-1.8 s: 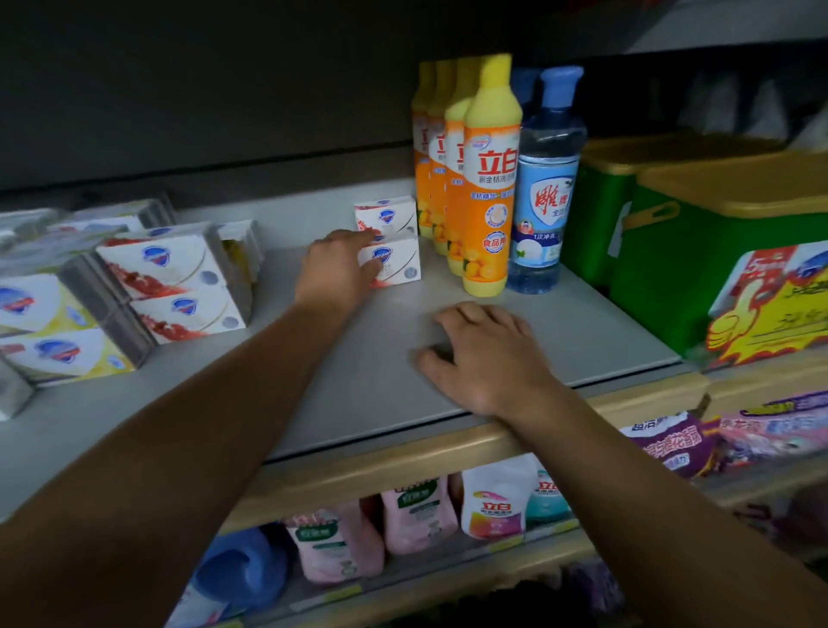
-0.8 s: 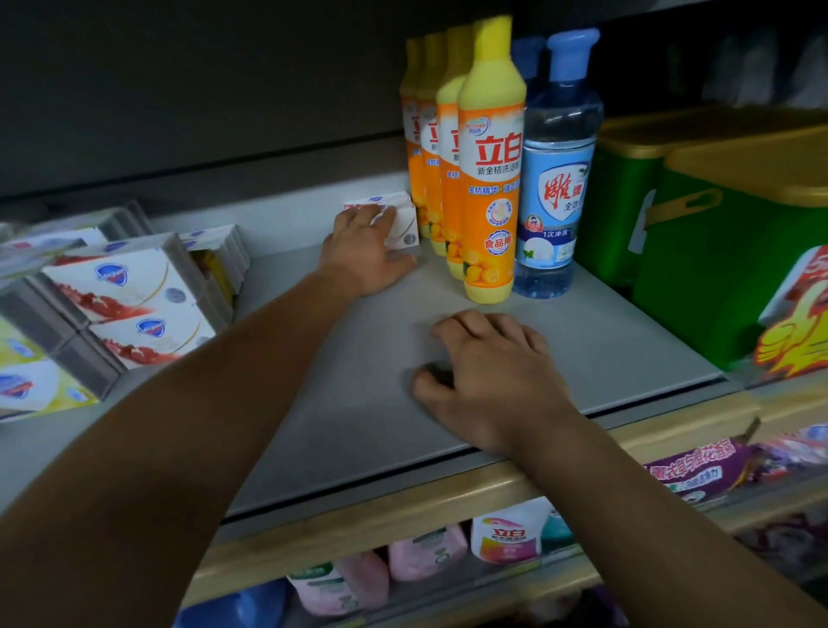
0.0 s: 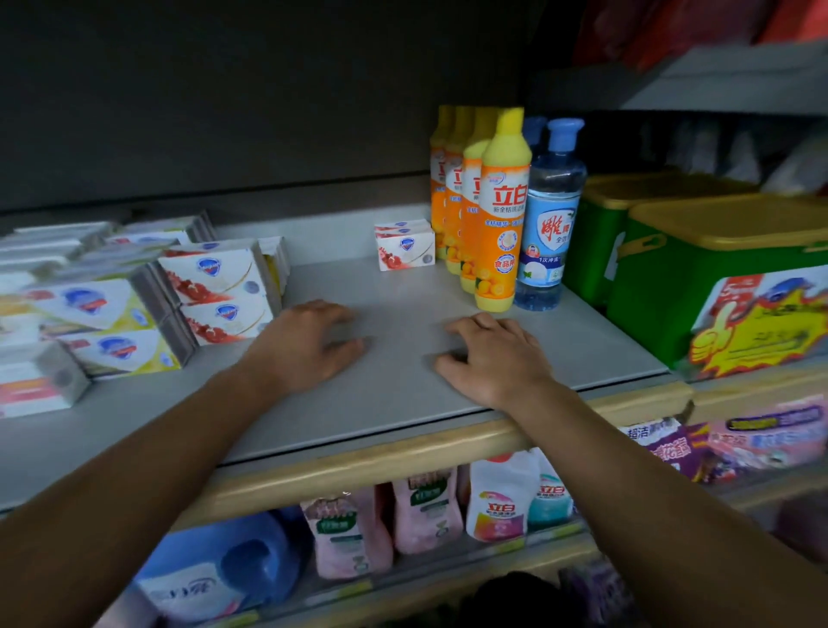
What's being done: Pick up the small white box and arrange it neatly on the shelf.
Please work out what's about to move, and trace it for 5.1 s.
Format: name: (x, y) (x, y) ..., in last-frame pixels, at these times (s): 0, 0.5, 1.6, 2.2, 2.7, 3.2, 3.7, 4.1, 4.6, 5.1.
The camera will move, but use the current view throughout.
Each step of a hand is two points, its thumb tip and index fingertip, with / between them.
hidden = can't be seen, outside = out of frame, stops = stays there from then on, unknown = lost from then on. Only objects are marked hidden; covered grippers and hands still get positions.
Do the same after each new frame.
white and red soap box: (213, 273) (213, 273) (211, 349) (225, 360) (228, 346) (225, 360) (232, 379) (261, 370) (399, 280) (414, 259)
left hand: (362, 346)/(350, 318) (229, 391)/(223, 397) (177, 351)/(183, 353) (158, 338)/(181, 379) (172, 364)/(179, 332) (175, 370)/(172, 355) (187, 364)/(189, 349) (251, 372)/(239, 327) (394, 273)/(391, 247) (414, 250)/(407, 231)
right hand: (438, 351)/(449, 324) (303, 329)/(315, 298) (248, 389)/(241, 308) (259, 317)/(256, 366) (260, 361)/(267, 316) (266, 384)/(246, 337) (248, 359)/(258, 338) (411, 329)/(425, 306) (436, 351)/(448, 333) (437, 347)/(446, 326)

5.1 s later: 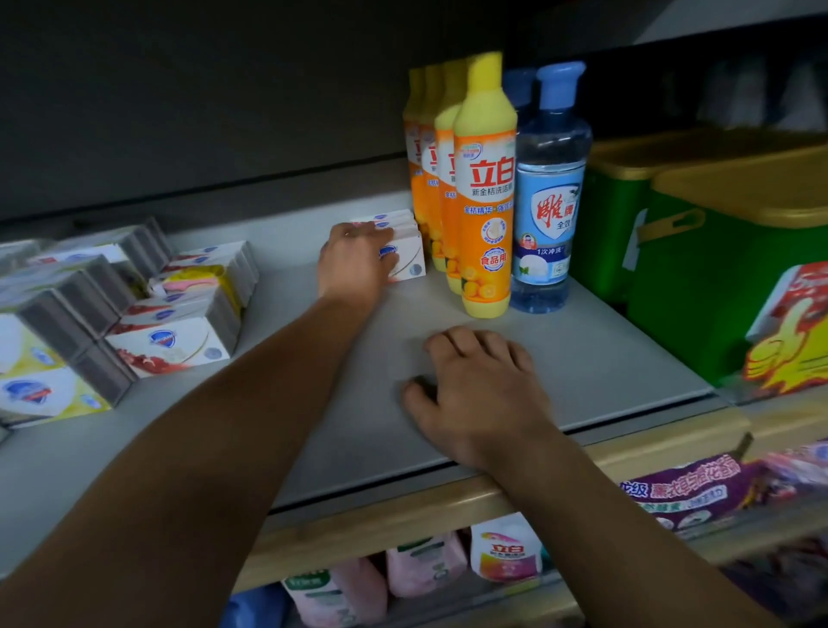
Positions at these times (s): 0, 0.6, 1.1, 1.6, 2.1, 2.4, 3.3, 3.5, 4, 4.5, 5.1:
white and red soap box: (168, 344) (168, 344) (168, 344) (168, 344) (176, 354) (152, 411) (224, 397) (214, 408) (233, 399) (213, 413) (244, 419)
left hand: (391, 247)/(382, 224) (398, 249)/(381, 211) (231, 391)/(235, 354) (64, 485)/(124, 440) (111, 469)/(123, 424) (117, 439)/(104, 389) (151, 378)/(178, 410) (143, 374)/(176, 364) (176, 426)/(169, 362) (179, 410)/(172, 401) (198, 402)/(198, 371)
right hand: (407, 372)/(423, 340) (408, 373)/(424, 341) (396, 373)/(423, 339) (178, 351)/(183, 293) (200, 357)/(197, 311) (198, 405)/(158, 372) (269, 348)/(271, 386) (258, 402)/(262, 361) (279, 387)/(276, 363) (268, 437)/(239, 388) (272, 398)/(286, 350)

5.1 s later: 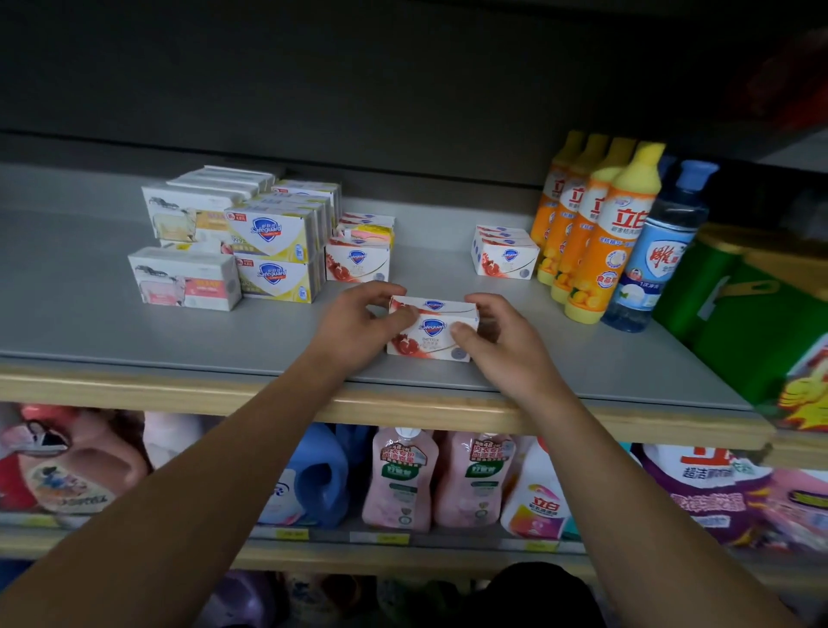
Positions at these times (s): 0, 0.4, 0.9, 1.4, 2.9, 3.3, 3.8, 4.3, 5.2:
white and red soap box: (432, 329) (456, 320) (519, 280) (514, 268) stops
white and red soap box: (357, 262) (357, 262) (357, 262) (357, 262) (354, 262) (356, 266) (368, 304) (339, 295) (348, 302)
left hand: (414, 308)/(408, 290) (447, 310)/(450, 279) (516, 270)/(515, 251) (509, 260)/(508, 242) (351, 332)/(334, 334) (352, 332)/(341, 327) (341, 305)/(327, 262) (300, 262)/(320, 282) (320, 311)/(321, 265)
right hand: (454, 321)/(462, 295) (540, 345)/(552, 331) (543, 343)/(554, 332) (544, 341)/(553, 329) (368, 267)/(375, 235) (372, 266)/(382, 236) (391, 299)/(387, 276) (363, 312)/(378, 269) (377, 311)/(381, 277)

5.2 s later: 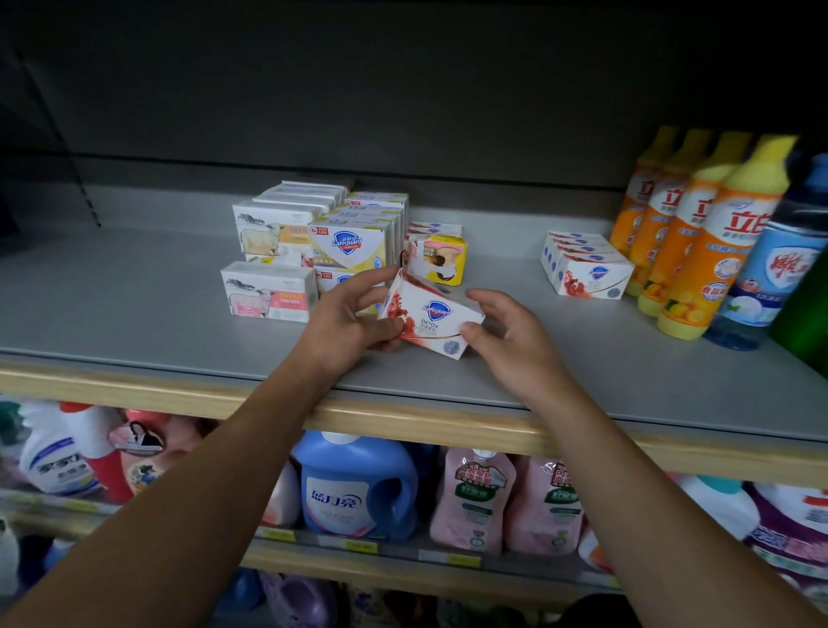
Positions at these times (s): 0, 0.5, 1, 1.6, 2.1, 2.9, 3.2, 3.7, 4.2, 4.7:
white and red soap box: (432, 316) (438, 309) (442, 331) (525, 312) (600, 298) (606, 289) stops
left hand: (403, 325)/(404, 278) (411, 308)/(412, 284) (423, 318)/(405, 285) (516, 308)/(520, 278) (596, 292)/(595, 266) (607, 280)/(604, 255) (611, 285)/(604, 254) (497, 347)/(477, 331) (425, 347)/(415, 326) (425, 351)/(412, 330)
right hand: (460, 326)/(463, 290) (466, 340)/(468, 301) (467, 323)/(473, 289) (617, 360)/(623, 340) (622, 359)/(628, 344) (622, 358)/(628, 344) (624, 358)/(629, 342) (609, 351)/(625, 344) (461, 277)/(466, 253) (440, 263)/(454, 245)

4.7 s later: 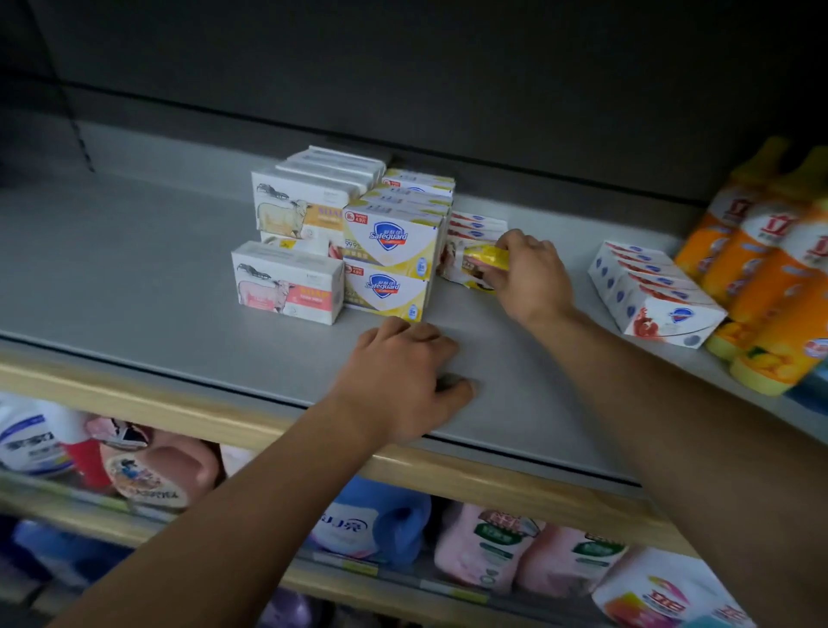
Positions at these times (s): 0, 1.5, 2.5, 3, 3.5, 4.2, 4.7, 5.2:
yellow wrapped soap bar: (475, 264) (556, 357) outside outside outside outside stops
white and red soap box: (476, 236) (476, 236) (476, 236) (476, 236) (476, 236) (476, 236) (466, 256) (522, 330)
left hand: (471, 380)/(453, 349) (508, 294)/(526, 368) (699, 463)/(641, 404) (668, 450)/(646, 396) (664, 452)/(640, 400) (458, 365)/(434, 337) (456, 361)/(428, 347) (470, 359)/(442, 330)
right hand: (486, 266)/(504, 247) (602, 381)/(564, 382) outside outside outside (492, 306)/(507, 271) (480, 269)/(493, 234) (554, 347)/(555, 301)

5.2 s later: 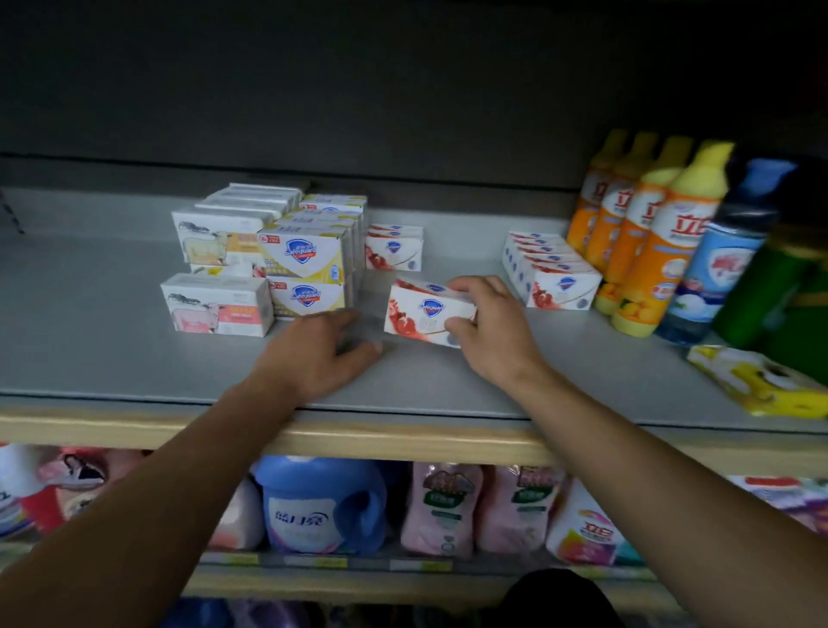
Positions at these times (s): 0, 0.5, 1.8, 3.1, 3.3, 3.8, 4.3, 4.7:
white and red soap box: (430, 315) (482, 328) (499, 328) (505, 347) (538, 326) (576, 305) (571, 300) (571, 299)
left hand: (380, 344)/(360, 325) (473, 328)/(463, 301) (469, 332)/(471, 308) (488, 350)/(490, 310) (525, 327)/(527, 291) (567, 300)/(563, 274) (560, 295)/(558, 267) (561, 293)/(557, 263)
right hand: (453, 323)/(449, 285) (498, 362)/(514, 290) (514, 354)/(523, 318) (597, 366)/(608, 341) (596, 368)/(602, 346) stops

